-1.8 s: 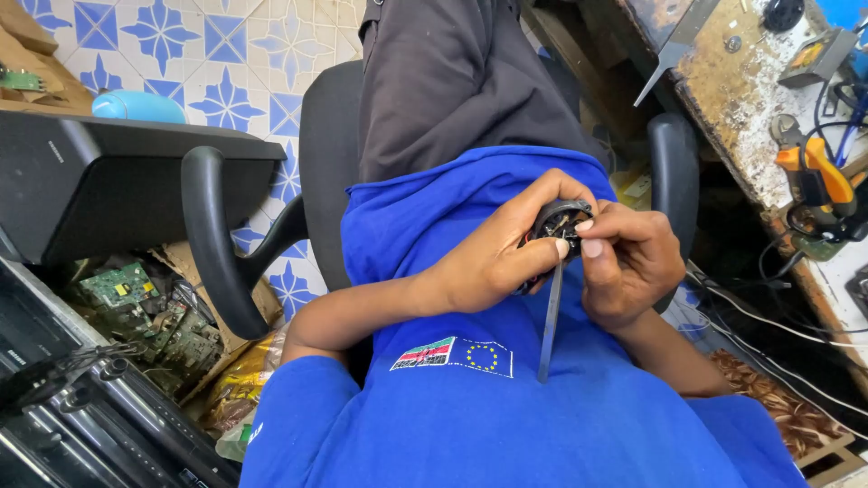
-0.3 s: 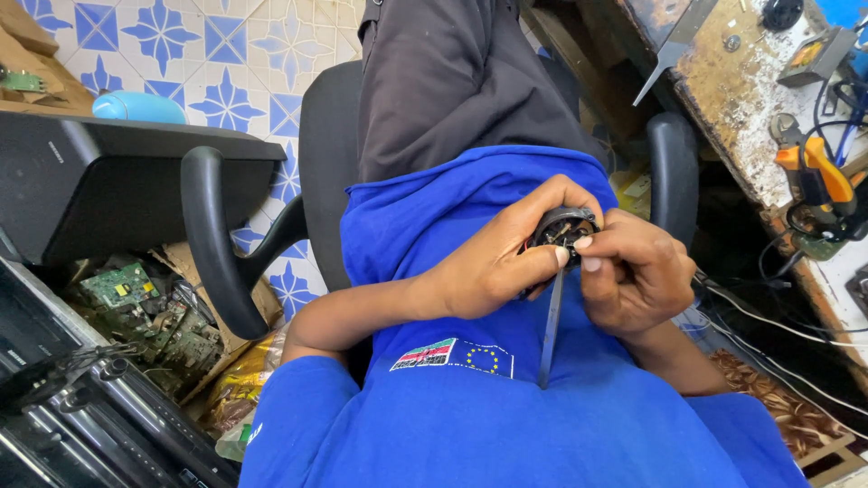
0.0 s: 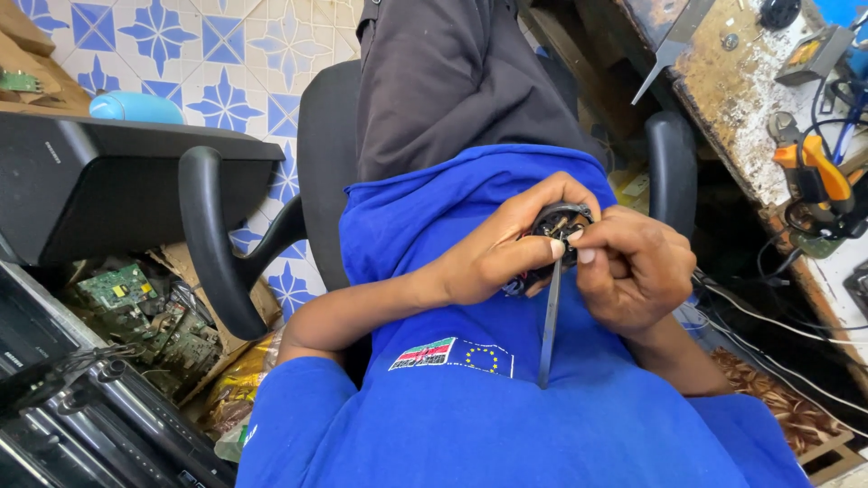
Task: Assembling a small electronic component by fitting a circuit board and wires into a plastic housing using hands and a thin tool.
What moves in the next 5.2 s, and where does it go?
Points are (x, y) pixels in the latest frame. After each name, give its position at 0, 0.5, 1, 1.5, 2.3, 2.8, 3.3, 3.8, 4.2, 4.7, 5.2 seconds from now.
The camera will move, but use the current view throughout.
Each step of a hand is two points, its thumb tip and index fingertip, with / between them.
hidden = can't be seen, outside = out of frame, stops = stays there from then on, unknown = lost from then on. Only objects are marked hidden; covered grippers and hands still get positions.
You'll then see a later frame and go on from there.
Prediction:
black plastic switch housing with red wire: (555, 240) (553, 241) (556, 241) (556, 241) (554, 241) (550, 240) (550, 239) (552, 240) (549, 198) (545, 101) (542, 62)
metal tweezers: (551, 323) (549, 323) (551, 323) (550, 324) (550, 324) (549, 323) (549, 322) (548, 321) (552, 287) (558, 162) (566, 111)
left hand: (564, 248)/(600, 217) (563, 249)/(598, 223) (564, 252)/(599, 226) (565, 253)/(597, 228) (567, 249)/(600, 224) (565, 247)/(596, 224) (564, 248)/(597, 223) (562, 249)/(596, 225) (558, 197)/(592, 178) (554, 92)/(583, 90) (553, 53)/(581, 62)
right hand: (577, 238)/(571, 236) (574, 233)/(567, 234) (581, 239)/(571, 236) (581, 237)/(569, 237) (582, 240)/(572, 236) (579, 235)/(567, 235) (580, 236)/(568, 236) (579, 240)/(567, 235) (573, 194)/(562, 191) (567, 96)/(563, 93) (569, 59)/(562, 67)

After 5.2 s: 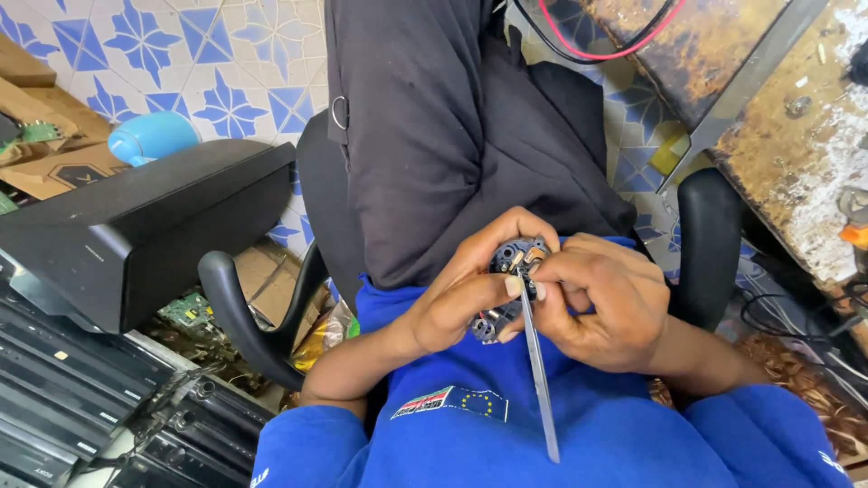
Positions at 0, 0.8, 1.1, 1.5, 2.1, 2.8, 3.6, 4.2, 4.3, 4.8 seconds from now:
black plastic switch housing with red wire: (513, 275) (507, 288) (505, 308) (500, 321) (499, 327) (491, 301) (502, 331) (520, 332) (522, 331) (533, 337)
metal tweezers: (537, 366) (533, 376) (535, 399) (529, 412) (533, 419) (520, 383) outside outside outside hidden
small metal contact strip: hidden hidden hidden hidden hidden (498, 429) (818, 122) hidden hidden hidden
left hand: (520, 292)/(562, 256) (513, 300)/(555, 263) (513, 326)/(554, 284) (509, 341)/(547, 296) (508, 347)/(544, 301) (497, 297)/(531, 258) (482, 320)/(539, 285) (497, 317)/(562, 276) (498, 315)/(563, 274) (507, 328)/(567, 281)
right hand: (543, 274)/(539, 273) (537, 296)/(529, 289) (532, 313)/(526, 309) (527, 324)/(520, 320) (524, 330)/(519, 324) (520, 430)/(497, 413) (850, 135)/(839, 120) outside outside outside/(866, 67)

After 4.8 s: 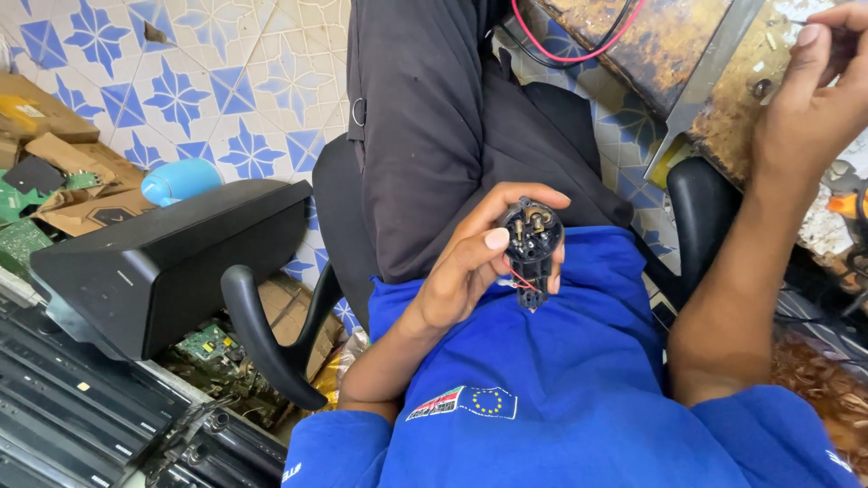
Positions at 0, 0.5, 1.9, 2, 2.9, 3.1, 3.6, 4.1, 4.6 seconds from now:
black plastic switch housing with red wire: (532, 249) (516, 257) (496, 299) (496, 300) (501, 300) stops
left hand: (506, 232)/(560, 204) (498, 234)/(551, 219) (501, 239)/(537, 286) (507, 241)/(533, 288) (515, 239)/(531, 279) (518, 239)/(525, 281) stops
right hand: (822, 31)/(806, 28) (791, 57)/(779, 51) (538, 292)/(532, 279) (539, 300)/(534, 284) (540, 290)/(535, 281) (540, 295)/(533, 288) (543, 290)/(534, 285) (544, 287)/(533, 284) (543, 284)/(529, 279)

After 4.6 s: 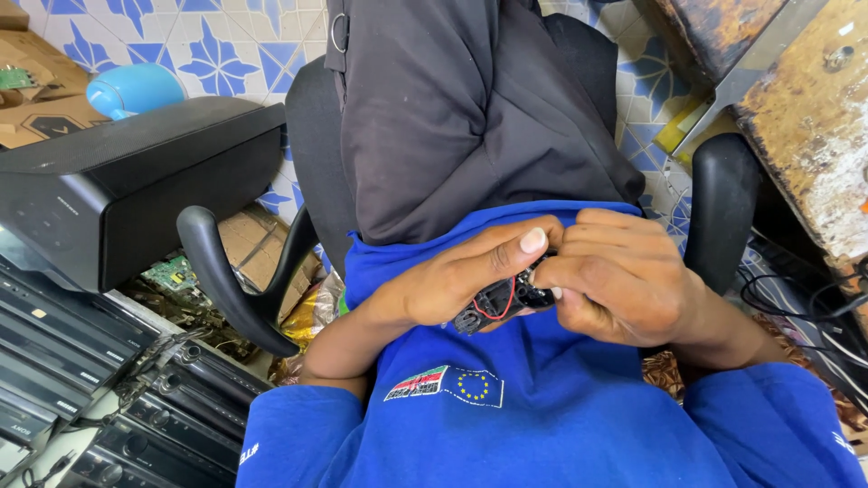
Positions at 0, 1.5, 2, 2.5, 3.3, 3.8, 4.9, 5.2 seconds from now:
left hand: (541, 234)/(534, 277) (543, 230)/(542, 270) (545, 232)/(540, 271) (548, 233)/(539, 274) (537, 223)/(553, 273) stops
right hand: (556, 287)/(538, 274) (554, 279)/(537, 268) (557, 282)/(538, 269) (557, 279)/(540, 272) (554, 272)/(542, 256) stops

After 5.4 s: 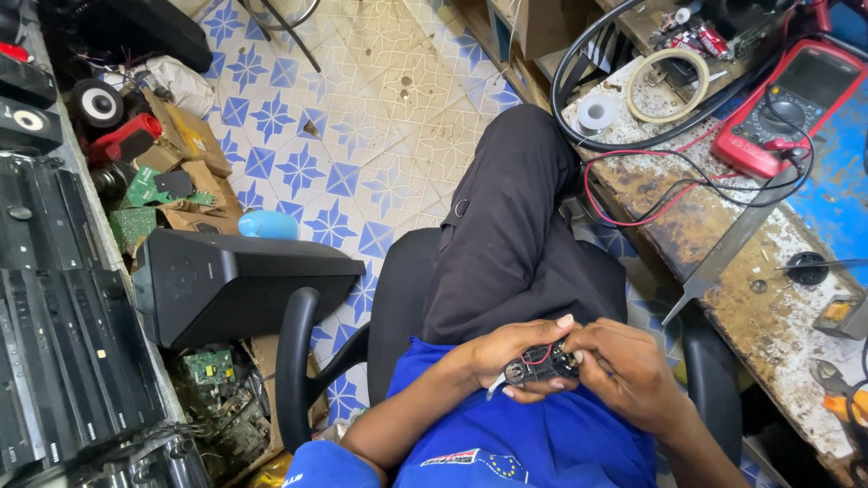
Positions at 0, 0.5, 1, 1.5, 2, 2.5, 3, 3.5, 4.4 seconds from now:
black plastic switch housing with red wire: (544, 363) (543, 363) (544, 356) (557, 300) (552, 275) (547, 274) (552, 274) (562, 279) (558, 278)
left hand: (568, 319)/(579, 362) (568, 319)/(578, 360) (565, 314)/(573, 346) (563, 260)/(599, 293) (555, 237)/(589, 265) (550, 238)/(584, 265) (553, 236)/(588, 263) (564, 246)/(598, 271) (559, 242)/(594, 267)
right hand: (578, 351)/(567, 348) (578, 352)/(567, 349) (583, 340)/(566, 339) (646, 274)/(630, 268) (695, 235)/(690, 233) (707, 235)/(704, 223) (715, 228)/(711, 217) (811, 303)/(800, 268) (761, 288)/(766, 282)

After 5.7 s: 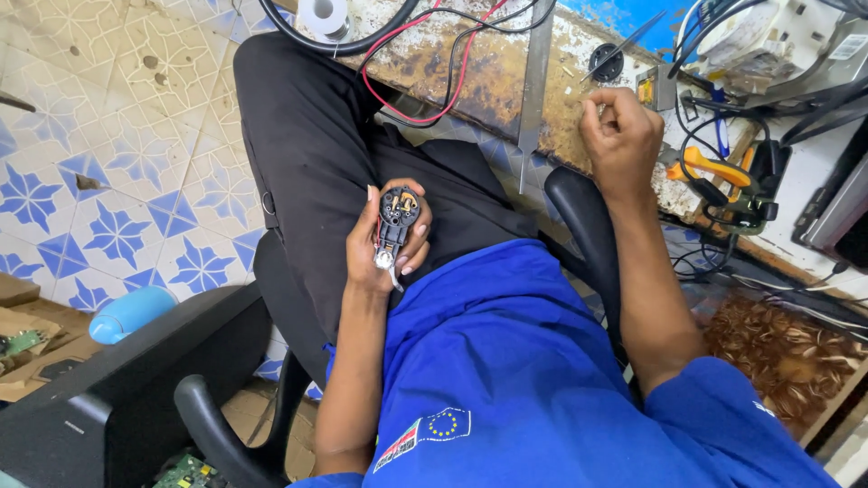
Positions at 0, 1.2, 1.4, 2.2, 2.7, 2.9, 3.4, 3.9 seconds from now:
black plastic switch housing with red wire: (395, 224) (399, 226) (400, 226) (406, 242) (402, 250) (399, 251) stops
tiny metal piece: hidden (498, 162) (486, 173) (427, 192) (421, 200) (418, 204) (417, 204) (412, 207)
left hand: (374, 188)/(421, 193) (384, 191)/(427, 192) (381, 189)/(428, 189) (398, 201)/(432, 207) (408, 206)/(423, 215) (407, 208)/(420, 216) (403, 209)/(414, 209) (403, 208)/(414, 208)
right hand: (592, 101)/(587, 105) (504, 158)/(500, 158) (494, 169)/(489, 170) (436, 186)/(430, 189) (433, 193)/(428, 191) (426, 197)/(422, 194) (428, 207)/(427, 191) (418, 214)/(415, 203)

